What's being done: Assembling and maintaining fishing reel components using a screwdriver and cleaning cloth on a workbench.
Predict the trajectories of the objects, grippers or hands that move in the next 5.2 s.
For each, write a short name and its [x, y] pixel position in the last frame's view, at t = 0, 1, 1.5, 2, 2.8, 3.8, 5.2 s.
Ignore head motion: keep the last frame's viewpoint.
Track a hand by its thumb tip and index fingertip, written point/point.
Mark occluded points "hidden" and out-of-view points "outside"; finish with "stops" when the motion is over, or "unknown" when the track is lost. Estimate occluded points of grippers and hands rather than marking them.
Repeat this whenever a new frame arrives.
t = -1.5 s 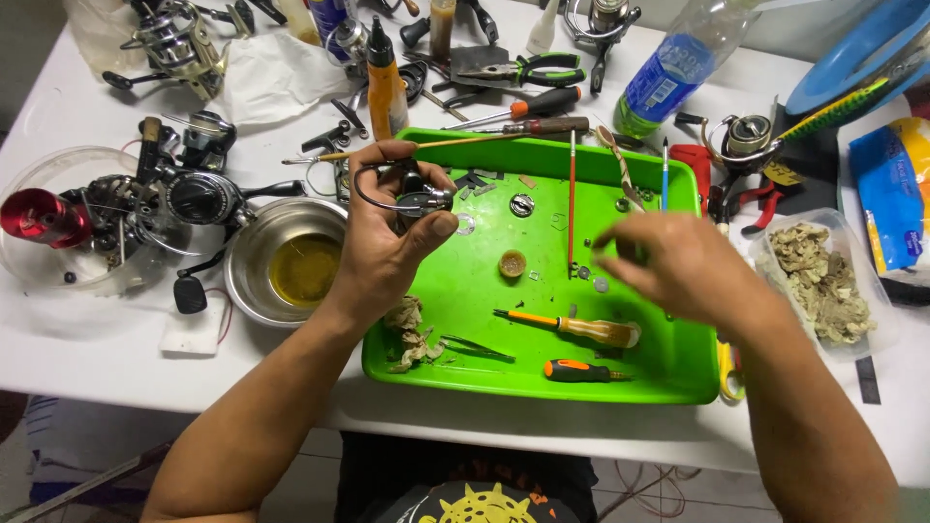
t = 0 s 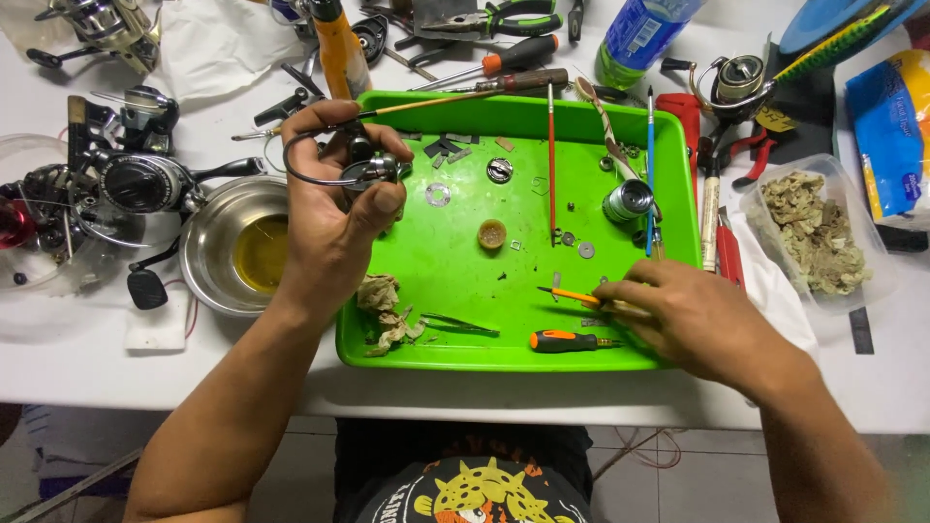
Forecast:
black reel rotor with wire bail: [360, 164] [357, 165] [361, 166] [363, 168] [359, 161] [344, 155] [358, 169]
small black and orange screwdriver: [570, 341] [670, 272] [500, 337] stops
yellow-handled screwdriver: [596, 301] [614, 325] stops
right hand: [611, 322]/[597, 295] [677, 287]/[661, 253] [491, 357]/[487, 326] [617, 219]/[615, 195] [634, 217]/[652, 237] [639, 209]/[649, 222] [639, 172]/[656, 139]

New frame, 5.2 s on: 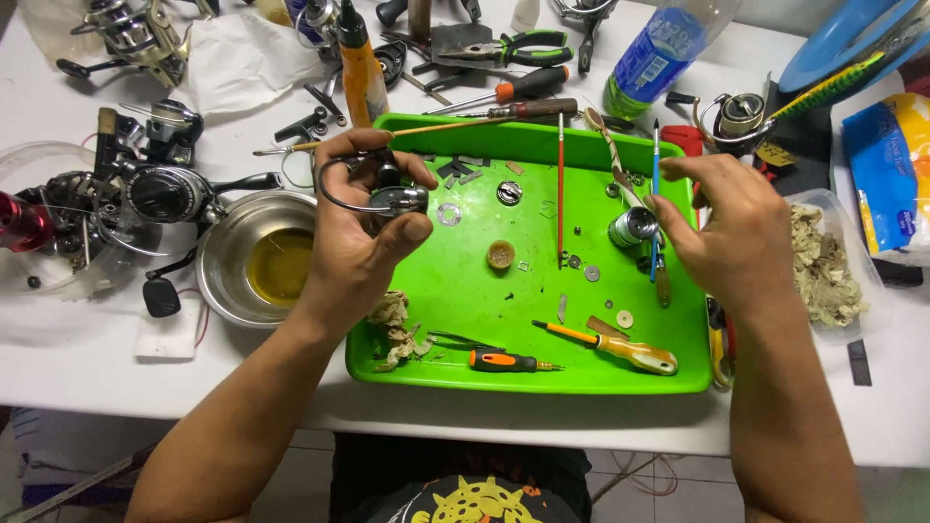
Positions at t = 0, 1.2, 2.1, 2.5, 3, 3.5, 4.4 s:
black reel rotor with wire bail: [385, 190] [383, 188] [433, 214] [455, 244] [457, 248] [453, 249] [449, 247]
silver and black reel spool: [632, 227] [698, 164] [632, 233] stops
left hand: [419, 222]/[383, 147] [418, 215]/[381, 145] [465, 254]/[443, 176] [492, 290]/[461, 188] [507, 289]/[465, 195] [503, 297]/[455, 194] [499, 310]/[444, 194]
right hand: [648, 201]/[665, 170] [693, 186]/[710, 141] [609, 245]/[621, 200] [505, 278]/[503, 258] [510, 273]/[509, 260] [515, 285]/[510, 270] [497, 302]/[489, 285]

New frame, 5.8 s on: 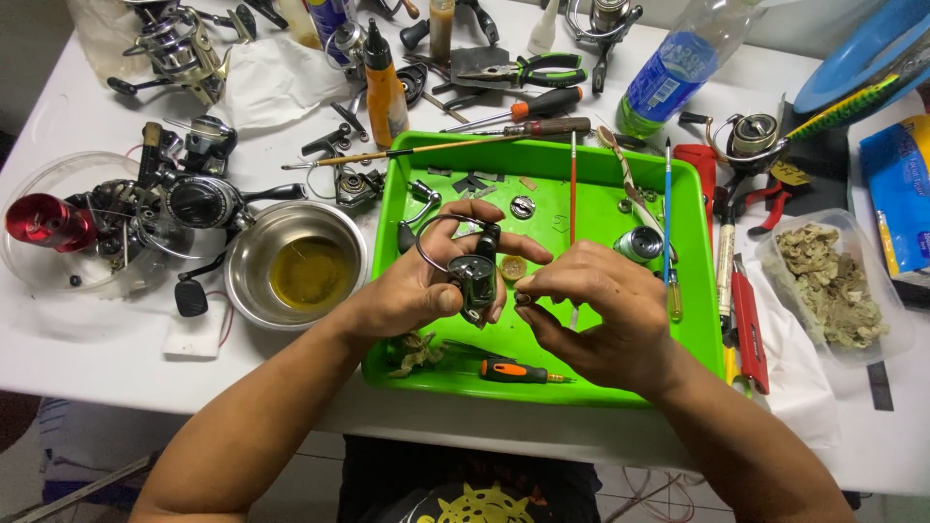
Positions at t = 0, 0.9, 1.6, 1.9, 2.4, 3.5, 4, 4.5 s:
black reel rotor with wire bail: [472, 272] [493, 288] [490, 277] [486, 274] [485, 272] [479, 268] [492, 281] [493, 284]
small silver line roller: [523, 298] [515, 295] [517, 286] [521, 283] [522, 284] [531, 278] [534, 287] [531, 291]
left hand: [454, 295]/[501, 225] [501, 316]/[518, 260] [510, 314]/[506, 243] [516, 314]/[498, 236] [513, 307]/[498, 236] [500, 301]/[498, 229] [469, 279]/[520, 247] [480, 293]/[516, 246]
right hand: [516, 302]/[528, 288] [524, 307]/[525, 286] [521, 283]/[531, 271] [521, 292]/[531, 275] [523, 290]/[532, 276] [528, 283]/[520, 271] [530, 295]/[526, 276] [527, 298]/[521, 275]

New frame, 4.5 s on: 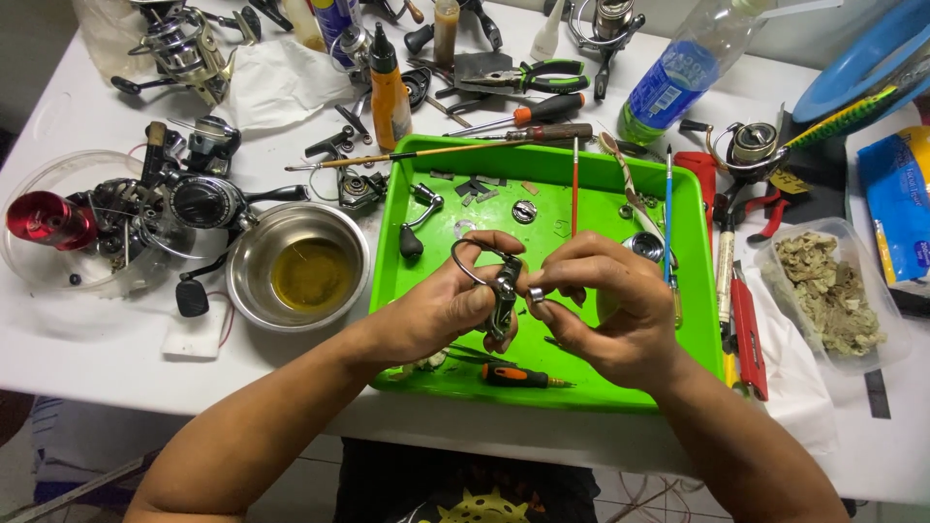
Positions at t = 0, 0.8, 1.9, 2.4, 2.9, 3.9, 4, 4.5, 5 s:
small silver line roller: [536, 295] [575, 292] [526, 289] [528, 289] [524, 291] [532, 285] [532, 285] [525, 284] [524, 289]
left hand: [486, 297]/[520, 250] [491, 315]/[511, 228] [520, 309]/[498, 221] [515, 299]/[513, 239] [491, 275]/[508, 238] [497, 279]/[498, 236] [495, 277]/[499, 236] [483, 262]/[510, 244] [483, 271]/[511, 253]
right hand: [533, 302]/[527, 279] [576, 303]/[560, 289] [531, 296]/[529, 283] [533, 297]/[530, 281] [528, 298]/[527, 283] [533, 287]/[536, 277] [535, 287]/[539, 276] [532, 283]/[537, 276] [534, 286]/[533, 282]

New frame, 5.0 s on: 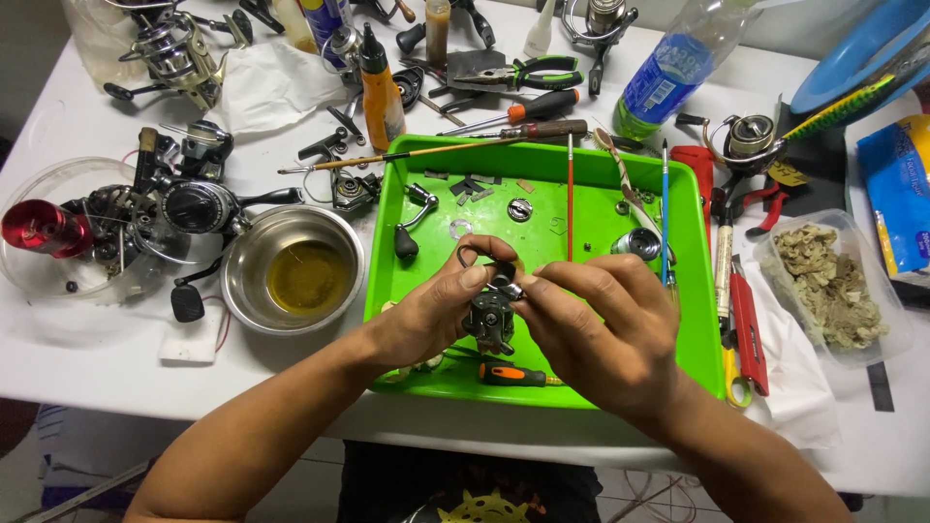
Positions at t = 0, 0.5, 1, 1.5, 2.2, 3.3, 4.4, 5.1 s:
black reel rotor with wire bail: [491, 307] [492, 294] [489, 286] [489, 286] [491, 291] [471, 278] [458, 295] [474, 308]
small silver line roller: [514, 291] [521, 288] [521, 289] [520, 288] [522, 291] [505, 299] [481, 324] [496, 335]
left hand: [475, 272]/[505, 253] [483, 278]/[499, 241] [488, 288]/[490, 235] [485, 284]/[490, 236] [485, 287]/[496, 241] [475, 313]/[471, 227] [430, 334]/[458, 240] [458, 328]/[497, 253]
right hand: [524, 287]/[523, 283] [521, 296]/[529, 286] [522, 298]/[516, 280] [510, 310]/[517, 275] [518, 308]/[520, 281] [521, 335]/[522, 287] [480, 368]/[492, 342] [486, 370]/[486, 366]

